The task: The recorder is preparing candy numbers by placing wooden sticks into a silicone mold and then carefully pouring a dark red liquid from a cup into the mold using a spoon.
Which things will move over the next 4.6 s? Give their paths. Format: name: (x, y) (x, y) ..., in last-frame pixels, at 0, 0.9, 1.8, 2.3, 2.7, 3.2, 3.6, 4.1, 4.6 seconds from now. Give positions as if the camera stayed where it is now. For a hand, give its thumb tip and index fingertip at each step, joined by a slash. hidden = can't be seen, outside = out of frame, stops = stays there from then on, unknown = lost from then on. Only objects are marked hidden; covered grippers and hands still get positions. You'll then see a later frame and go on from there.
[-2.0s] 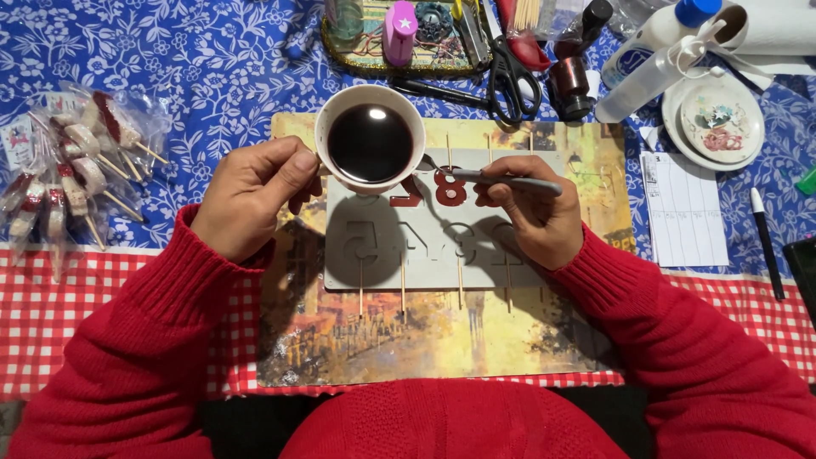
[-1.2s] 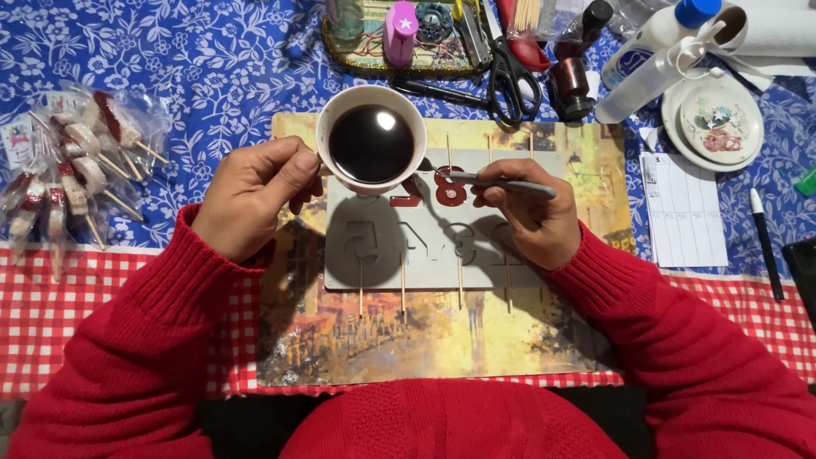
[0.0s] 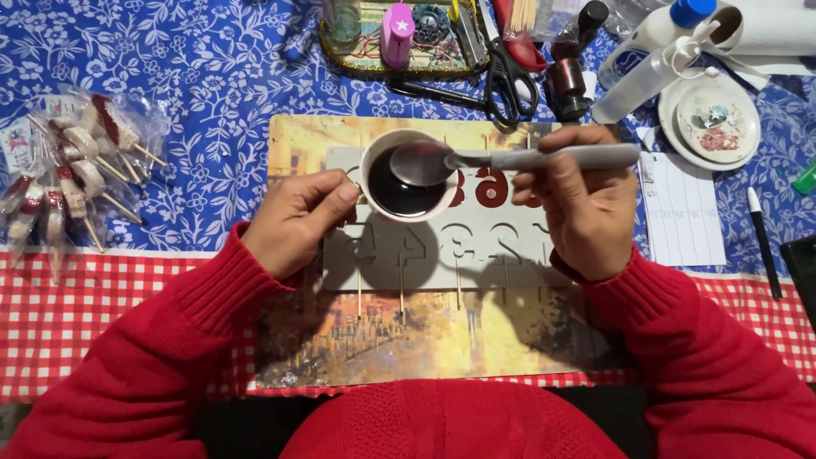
white cup: (408, 176) (395, 165) (361, 128) stops
metal spoon with gray handle: (504, 159) (506, 154) (505, 143) (486, 147) (498, 140) (528, 136) (533, 132) stops
left hand: (353, 188)/(350, 215) (341, 179)/(344, 206) (298, 151)/(306, 183) stops
right hand: (564, 157)/(554, 145) (575, 137)/(552, 132) (563, 125)/(543, 127) (527, 139)/(514, 131) (552, 127)/(531, 127) (597, 112)/(569, 118) (592, 103)/(569, 113) (585, 103)/(568, 110) (578, 112)/(566, 114)

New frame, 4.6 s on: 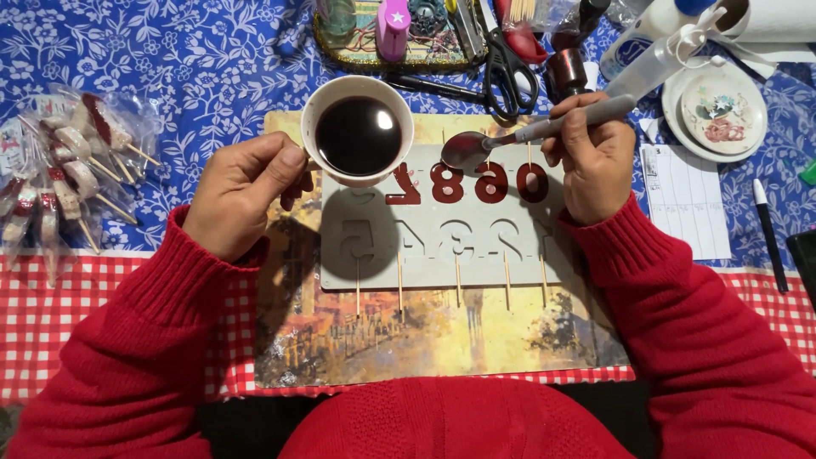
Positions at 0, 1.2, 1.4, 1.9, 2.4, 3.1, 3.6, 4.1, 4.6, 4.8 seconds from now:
white cup: (357, 130) (369, 143) (367, 142) (366, 142) (364, 141) (365, 141) (364, 142) (364, 137) stops
metal spoon with gray handle: (532, 131) (598, 112) (581, 112) (573, 121) (609, 113) (611, 113) (621, 109) (504, 143) stops
left hand: (296, 151)/(304, 184) (310, 163)/(316, 195) (308, 162)/(317, 191) (307, 163)/(316, 190) (307, 163)/(314, 190) (306, 162)/(314, 190) (303, 161)/(311, 191) (303, 158)/(312, 188) stops
right hand: (574, 109)/(563, 111) (682, 69)/(643, 94) (651, 69)/(619, 93) (626, 89)/(599, 104) (679, 68)/(642, 90) (671, 66)/(636, 90) (695, 63)/(654, 93) (554, 128)/(540, 123) (569, 127)/(549, 122) (578, 122)/(551, 123)

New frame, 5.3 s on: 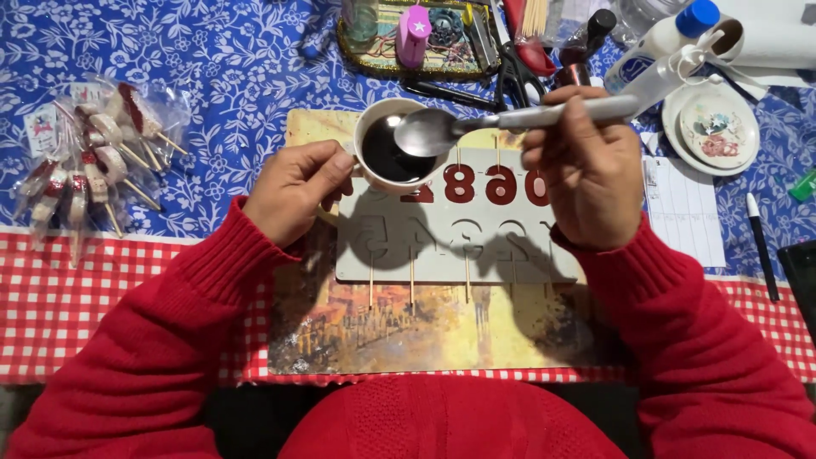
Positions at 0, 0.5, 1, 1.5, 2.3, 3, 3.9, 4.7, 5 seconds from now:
white cup: (400, 145) (402, 147) (395, 137) (391, 128) (363, 94) (367, 97) (369, 100) (391, 121) (390, 121)
metal spoon with gray handle: (509, 120) (473, 134) (488, 125) (516, 118) (507, 126) (471, 139) (525, 113) (477, 104) (465, 110)
left hand: (346, 155)/(348, 188) (351, 157)/(353, 187) (342, 149)/(347, 179) (338, 140)/(345, 169) (304, 112)/(321, 140) (308, 115)/(321, 145) (312, 117)/(327, 142) (337, 134)/(347, 158) (337, 133)/(347, 158)
right hand: (588, 98)/(561, 102) (534, 113)/(511, 113) (553, 104)/(527, 108) (585, 98)/(556, 103) (566, 105)/(543, 112) (514, 119)/(497, 125) (596, 91)/(566, 100) (532, 78)/(522, 80) (528, 84)/(513, 90)

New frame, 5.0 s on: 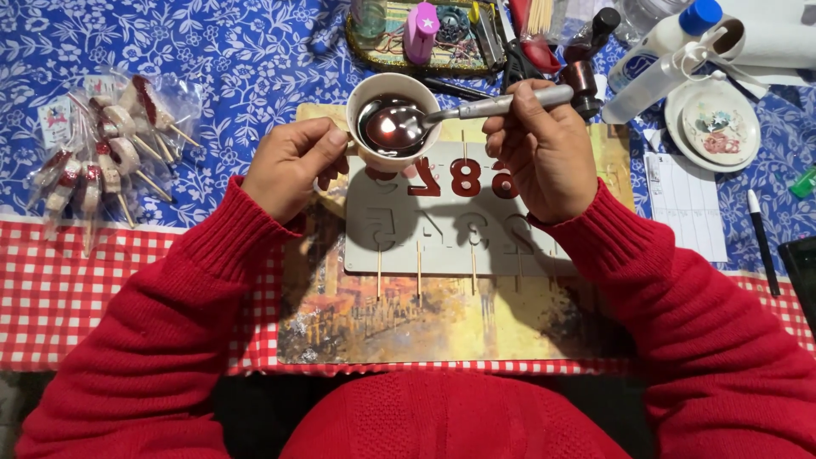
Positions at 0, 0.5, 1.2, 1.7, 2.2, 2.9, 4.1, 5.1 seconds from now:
white cup: (393, 121) (393, 121) (385, 111) (381, 105) stops
metal spoon with gray handle: (468, 111) (492, 103) (533, 109) (507, 131) (479, 146) (475, 148) (475, 138) (459, 152)
left hand: (341, 132)/(349, 157) (340, 131)/(349, 156) (331, 125)/(339, 152) (324, 119)/(335, 146) stops
right hand: (530, 86)/(515, 92) (559, 82)/(542, 91) (604, 89)/(587, 97) (566, 113)/(553, 122) (526, 127)/(517, 132) (521, 125)/(511, 130) (525, 125)/(511, 123) (477, 158)/(471, 147)

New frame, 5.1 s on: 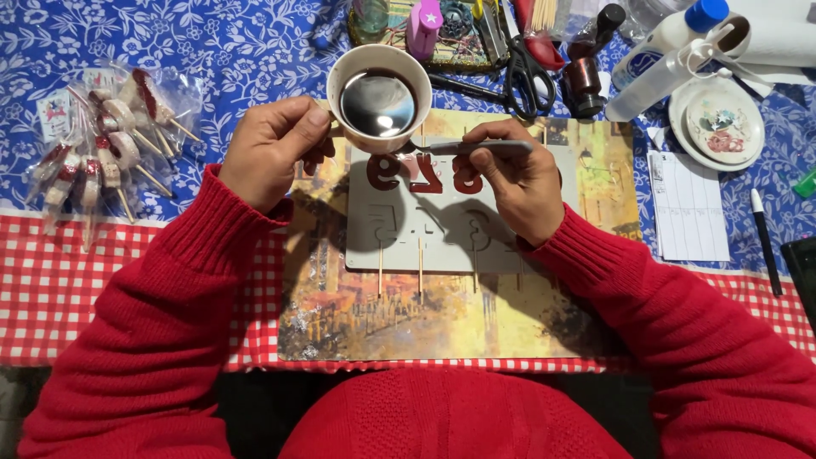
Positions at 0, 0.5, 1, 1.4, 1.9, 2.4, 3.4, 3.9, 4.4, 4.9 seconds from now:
metal spoon with gray handle: (460, 147) (474, 140) (477, 169) (468, 163) (461, 161) (452, 171) (463, 165) (472, 168) (486, 151) (513, 93)
right hand: (478, 152)/(472, 142) (508, 138)/(503, 129) (492, 170)/(495, 167) (480, 171)/(484, 163) (470, 173)/(475, 158) (462, 186)/(465, 166) (480, 172)/(483, 165) (485, 172)/(487, 164) (515, 154)/(518, 143) (600, 76)/(580, 85)

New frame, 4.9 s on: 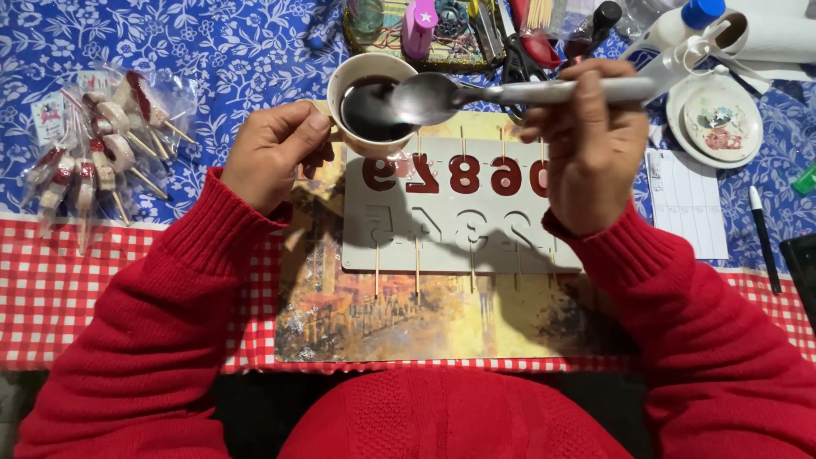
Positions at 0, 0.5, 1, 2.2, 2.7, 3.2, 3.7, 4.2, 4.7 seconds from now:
white cup: (377, 105) (383, 107) (380, 108) (376, 92) (375, 92) (373, 91) (371, 94) (381, 108) (380, 164)
metal spoon with gray handle: (513, 93) (471, 95) (502, 94) (468, 131) (475, 125) (463, 129) (468, 130) (553, 137) (535, 143)
left hand: (324, 115)/(334, 143) (327, 117)/(337, 147) (326, 117)/(337, 145) (318, 106)/(327, 137) (318, 104)/(326, 136) (315, 106)/(321, 138) (315, 109)/(322, 140) (324, 120)/(339, 145) (325, 183)/(337, 209)
right hand: (599, 75)/(579, 84) (532, 79)/(518, 78) (576, 76)/(554, 82) (513, 117)/(500, 119) (526, 111)/(510, 112) (499, 119)/(491, 116) (512, 118)/(501, 116) (626, 117)/(602, 126) (622, 116)/(595, 123)

